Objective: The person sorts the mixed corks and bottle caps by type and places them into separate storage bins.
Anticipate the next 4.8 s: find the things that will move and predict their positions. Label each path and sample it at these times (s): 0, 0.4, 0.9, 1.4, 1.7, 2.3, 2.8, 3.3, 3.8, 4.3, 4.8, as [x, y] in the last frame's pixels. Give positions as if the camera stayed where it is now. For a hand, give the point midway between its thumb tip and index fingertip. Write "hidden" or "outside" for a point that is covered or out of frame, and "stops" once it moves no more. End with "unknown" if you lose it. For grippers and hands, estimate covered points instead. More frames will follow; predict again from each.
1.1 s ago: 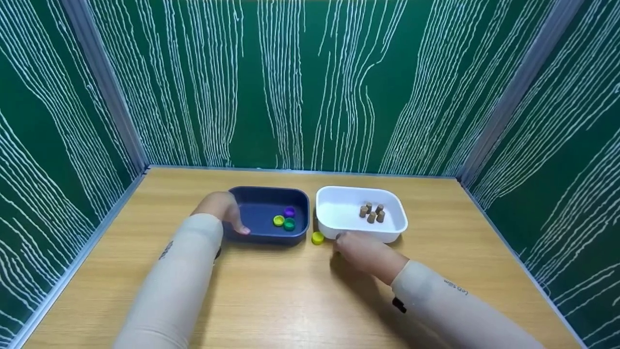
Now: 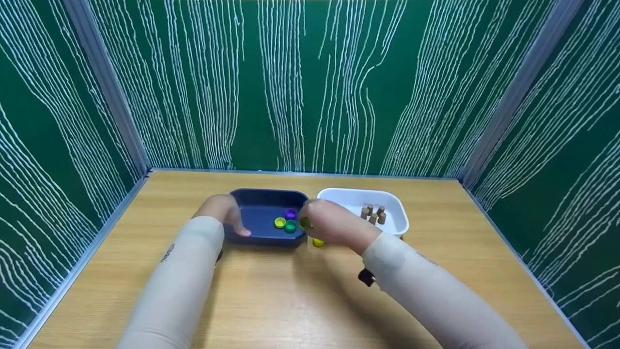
light green bottle cap: [305, 223] [289, 221] [282, 224] stops
right hand: [313, 226] [301, 223] [296, 226] [294, 221] [296, 217] [304, 214] [320, 221] [326, 238] [324, 243] [328, 245] [330, 249]

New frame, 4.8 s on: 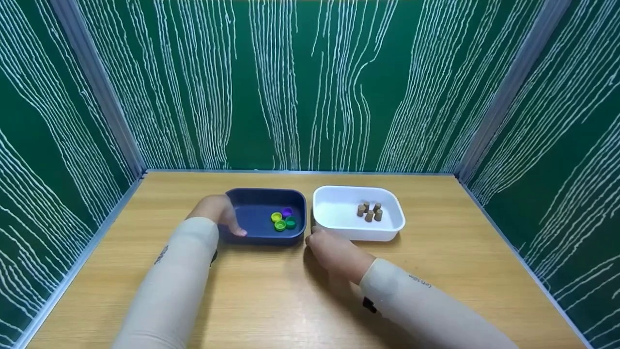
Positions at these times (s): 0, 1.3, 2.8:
yellow bottle cap: hidden [303, 231] [266, 224]
right hand: [326, 247] [313, 232] [279, 221]

